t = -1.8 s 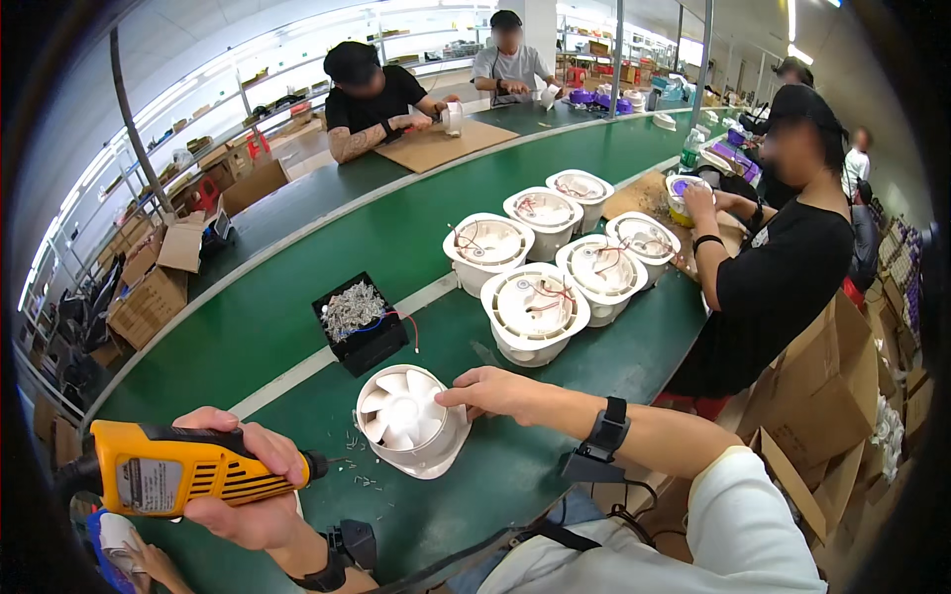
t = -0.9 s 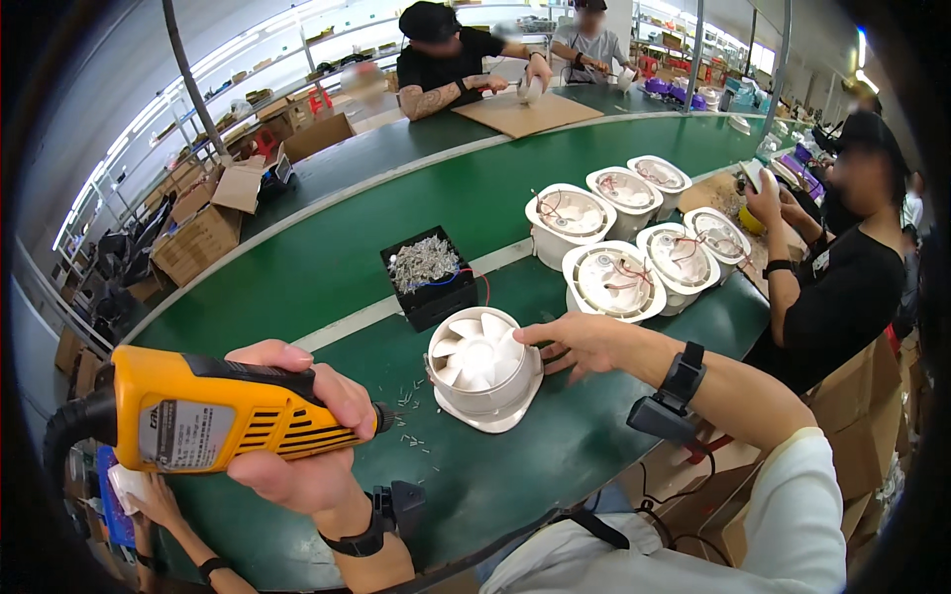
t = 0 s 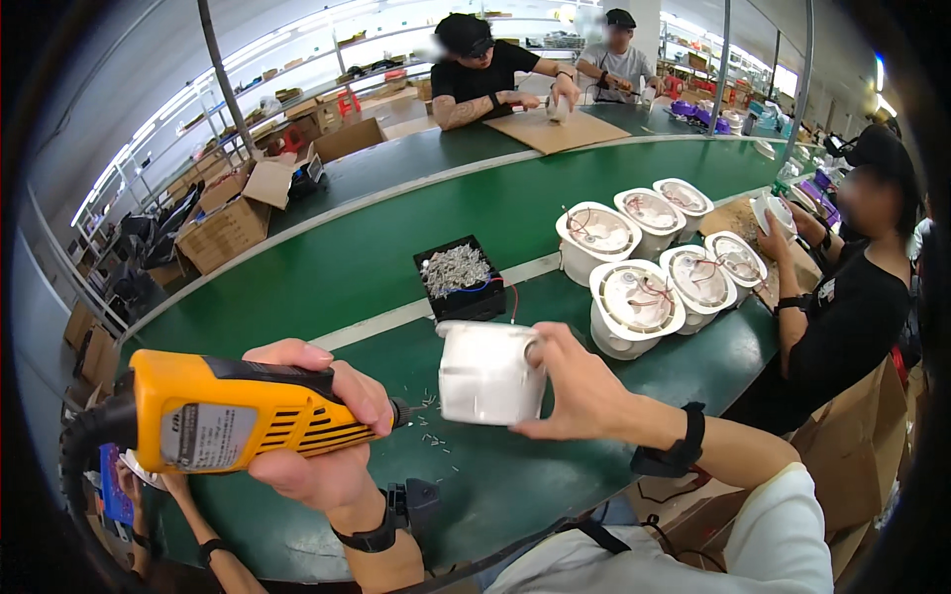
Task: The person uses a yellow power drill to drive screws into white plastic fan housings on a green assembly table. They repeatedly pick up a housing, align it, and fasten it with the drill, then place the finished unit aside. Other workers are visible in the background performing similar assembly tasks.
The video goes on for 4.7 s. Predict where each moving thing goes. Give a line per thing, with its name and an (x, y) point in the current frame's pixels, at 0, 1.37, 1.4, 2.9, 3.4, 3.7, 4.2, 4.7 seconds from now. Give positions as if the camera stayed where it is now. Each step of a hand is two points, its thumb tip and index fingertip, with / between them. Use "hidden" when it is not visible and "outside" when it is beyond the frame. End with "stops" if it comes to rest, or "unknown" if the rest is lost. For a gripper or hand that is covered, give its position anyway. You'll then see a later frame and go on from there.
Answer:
yellow power drill: (256, 411) (250, 410) (248, 410) (233, 410) (242, 412) (250, 423) (234, 516) (229, 495)
white plastic fan housing: (492, 373) (537, 406) (539, 406) (594, 382) (543, 382) (540, 377) stops
left hand: (242, 481)/(306, 347) (205, 472)/(283, 337) (205, 474)/(284, 338) (205, 507)/(275, 342) (205, 486)/(272, 341) (199, 510)/(255, 349) outside/(173, 476) (189, 585)/(182, 430)
right hand: (523, 422)/(539, 368) (571, 451)/(537, 426) (573, 452)/(539, 428) (640, 372)/(605, 364) (573, 441)/(553, 388) (584, 467)/(555, 453) (512, 538)/(494, 533) (515, 452)/(497, 393)

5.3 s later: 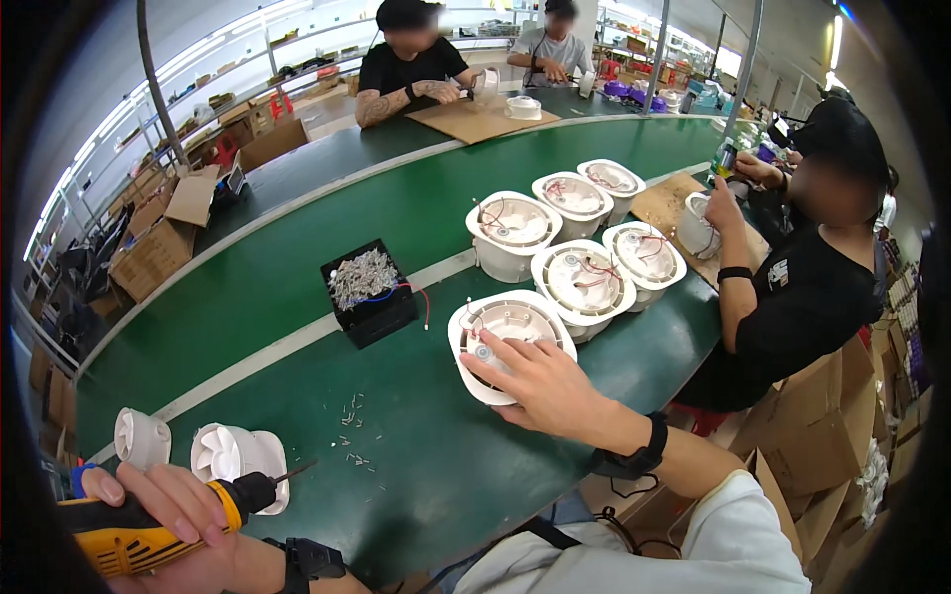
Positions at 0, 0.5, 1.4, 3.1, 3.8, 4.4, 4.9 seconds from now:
yellow power drill: (149, 526) (134, 524) hidden (231, 398) (239, 376) (241, 337) (257, 326)
white plastic fan housing: (511, 346) (543, 318) (546, 306) stops
white plastic fan housing: (238, 463) (238, 463) (211, 476) (436, 411) (428, 410) (408, 403) (398, 406)
right hand: (505, 407)/(471, 356) (552, 371)/(516, 331) (293, 473)/(259, 448) (396, 380)/(373, 367) (391, 383)/(379, 389) (395, 379)/(387, 387) (397, 378)/(388, 386)

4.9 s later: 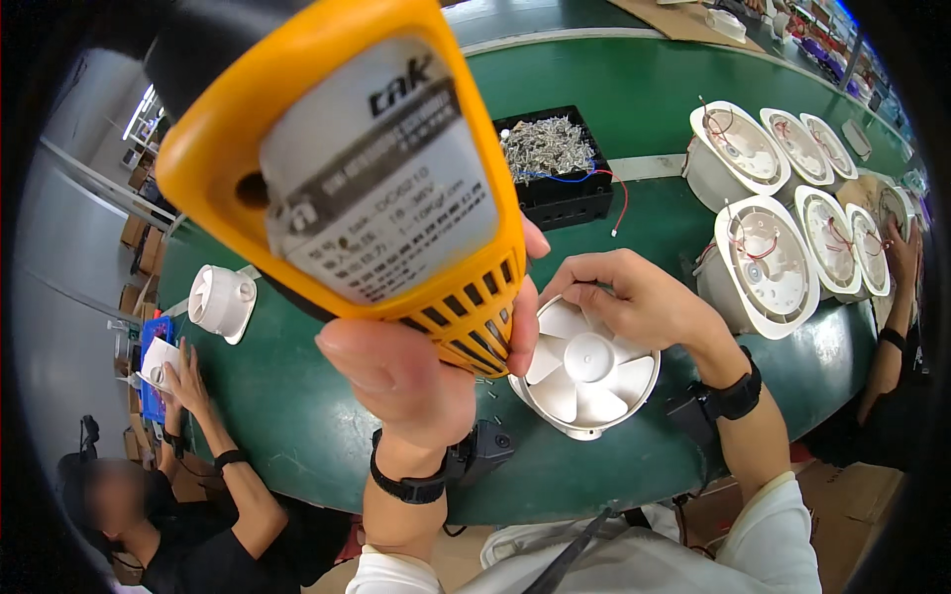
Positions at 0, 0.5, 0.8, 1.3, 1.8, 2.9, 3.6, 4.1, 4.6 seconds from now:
yellow power drill: (379, 193) (399, 220) (403, 208) (364, 215) (356, 212) (365, 203) (365, 175) (309, 242) (337, 242)
white plastic fan housing: (585, 364) (580, 348) (578, 336) (573, 337) (574, 336) (573, 336) (574, 334) (586, 323) (585, 320)
left hand: (242, 334)/(487, 207) (321, 349)/(498, 220) (324, 321)/(492, 212) (290, 335)/(466, 205) (273, 328)/(455, 204) (300, 319)/(467, 210) (303, 272)/(438, 190) (199, 352)/(427, 222) (238, 339)/(437, 204)
right hand: (571, 296)/(554, 303) (575, 273)/(556, 280) (567, 261)/(554, 270) (563, 260)/(547, 271) (561, 261)/(548, 271) (564, 261)/(549, 272) (566, 257)/(551, 264) (596, 246)/(597, 244) (589, 252)/(589, 248)

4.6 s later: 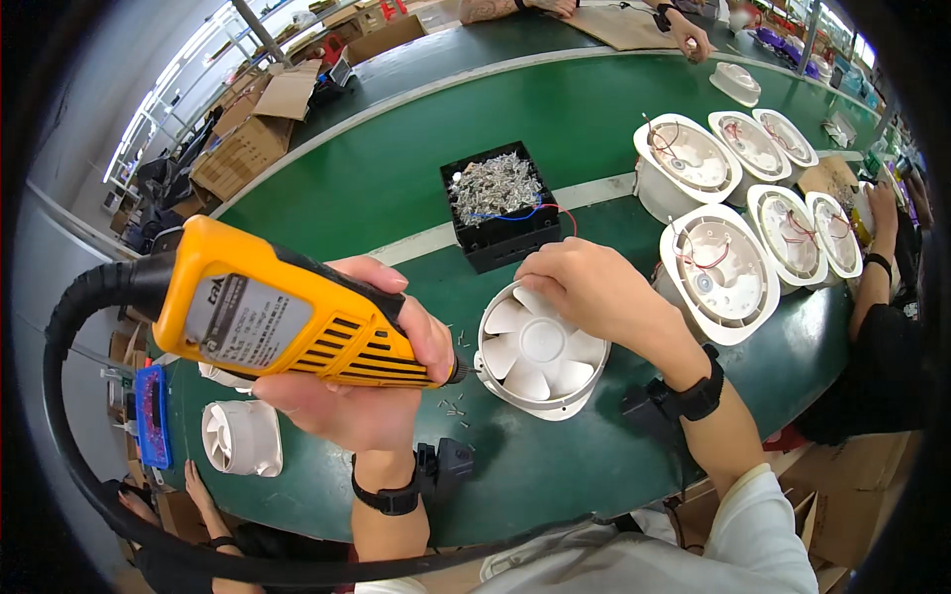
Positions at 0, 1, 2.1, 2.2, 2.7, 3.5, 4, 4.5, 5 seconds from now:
yellow power drill: (297, 315) (299, 314) (287, 345) (279, 357) (226, 346) (313, 323) (316, 323) (258, 352) (307, 351)
white plastic fan housing: (541, 349) (541, 347) (544, 356) (544, 355) (550, 369) (542, 352) (541, 351) (542, 360) (532, 345)
left hand: (230, 395)/(376, 272) (236, 396)/(381, 274) (240, 431)/(343, 269) (236, 438)/(339, 271) (175, 445)/(338, 305) (238, 414)/(402, 287) (242, 418)/(404, 292) (176, 452)/(337, 289) (234, 446)/(421, 312)
right hand: (538, 285)/(539, 281) (539, 283)/(542, 281) (576, 296)/(559, 287) (576, 296)/(559, 287) (558, 293)/(570, 299) (580, 300)/(562, 286) (577, 300)/(564, 288) (538, 296)/(545, 290) (570, 293)/(571, 291)

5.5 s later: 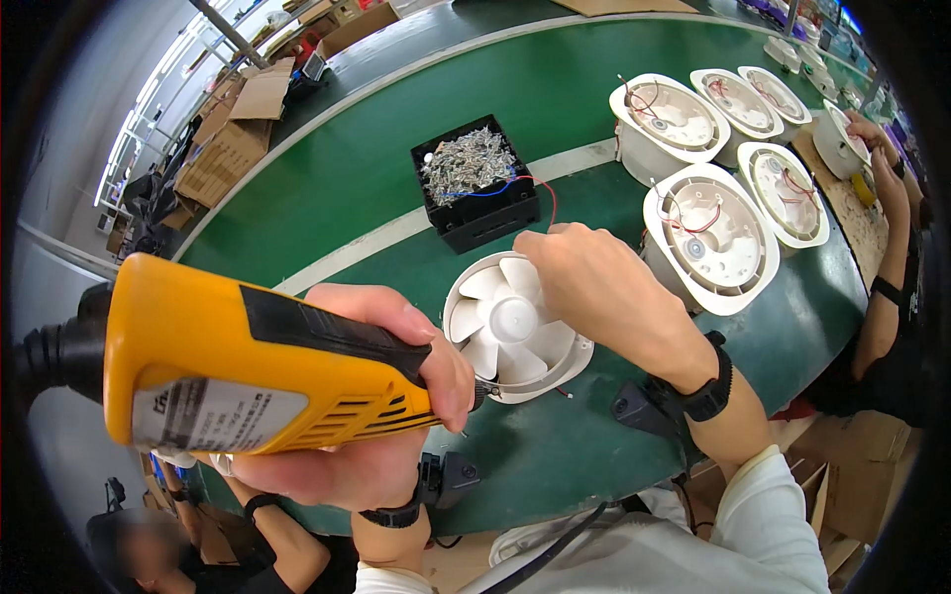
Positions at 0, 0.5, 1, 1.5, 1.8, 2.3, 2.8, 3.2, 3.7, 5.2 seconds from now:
yellow power drill: (267, 368) (242, 390) (217, 313) (443, 234) (455, 250) (454, 243) (454, 255) (455, 259) (333, 310) (178, 464)
white plastic fan housing: (516, 325) (517, 327) (517, 324) (516, 328) (517, 328) (517, 323) (519, 323) (527, 331) (524, 284) (562, 315)
left hand: (210, 479)/(393, 312) (206, 509)/(353, 318) (178, 392)/(304, 267) (458, 285)/(429, 269) (469, 301)/(440, 288) (470, 292)/(439, 272) (472, 302)/(452, 278) (478, 302)/(458, 275) (372, 375)/(343, 304) (219, 503)/(158, 446)
right hand: (550, 268)/(550, 267) (549, 267)/(548, 266) (567, 275)/(586, 260) (563, 320)/(582, 345) (550, 323)/(564, 338) (560, 322)/(556, 347) (560, 312)/(562, 328) (573, 289)/(556, 324) (529, 334)/(597, 204) (379, 383)/(337, 360)

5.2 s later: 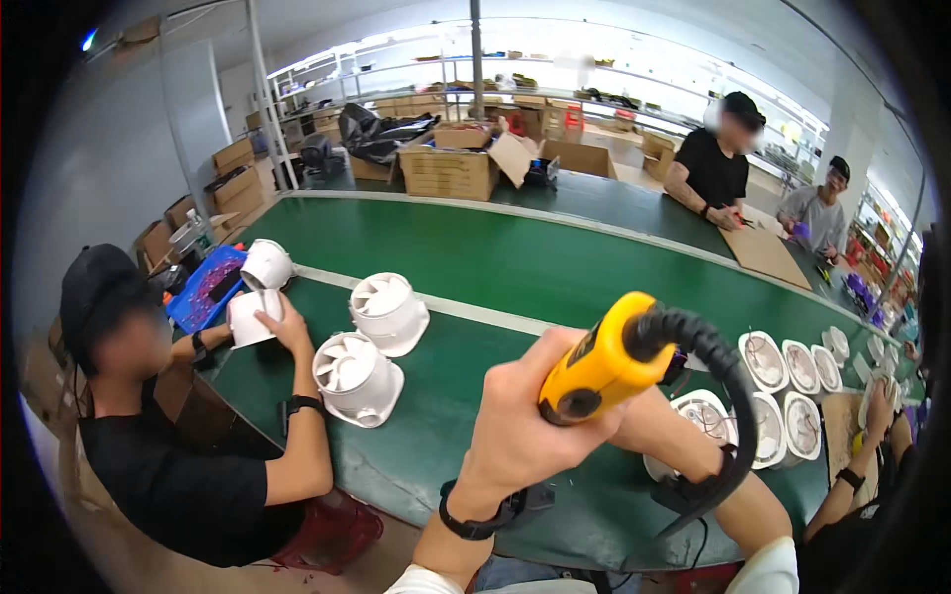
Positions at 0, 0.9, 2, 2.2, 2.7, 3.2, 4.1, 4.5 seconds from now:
yellow power drill: (602, 364) (395, 461) (599, 384) (596, 377) (559, 377) (566, 378) (572, 386) (530, 381)
white plastic fan housing: (759, 431) (759, 431) (752, 441) (765, 439) (806, 427) stops
white plastic fan housing: (692, 428) (699, 436) (699, 436) (699, 436) (699, 436) (738, 425) (759, 428) (764, 419)
white plastic fan housing: (388, 312) (446, 315) (576, 333) stops
white plastic fan housing: (357, 379) (416, 388) (523, 394) stops
white plastic fan housing: (801, 428) (801, 428) (808, 437) (817, 435) (837, 431) stops
left hand: (623, 399)/(602, 345) (449, 465)/(436, 409) (641, 413)/(619, 341) (637, 400)/(618, 332) (611, 367)/(574, 324) (617, 377)/(583, 329) (619, 385)/(586, 331) (590, 385)/(551, 325)
right hand: (593, 412)/(579, 384) (436, 362)/(434, 347) (770, 444)/(787, 426) (785, 446)/(800, 427) (703, 480)/(727, 438) (733, 462)/(758, 427) (737, 474)/(748, 436) (689, 435)/(701, 421)

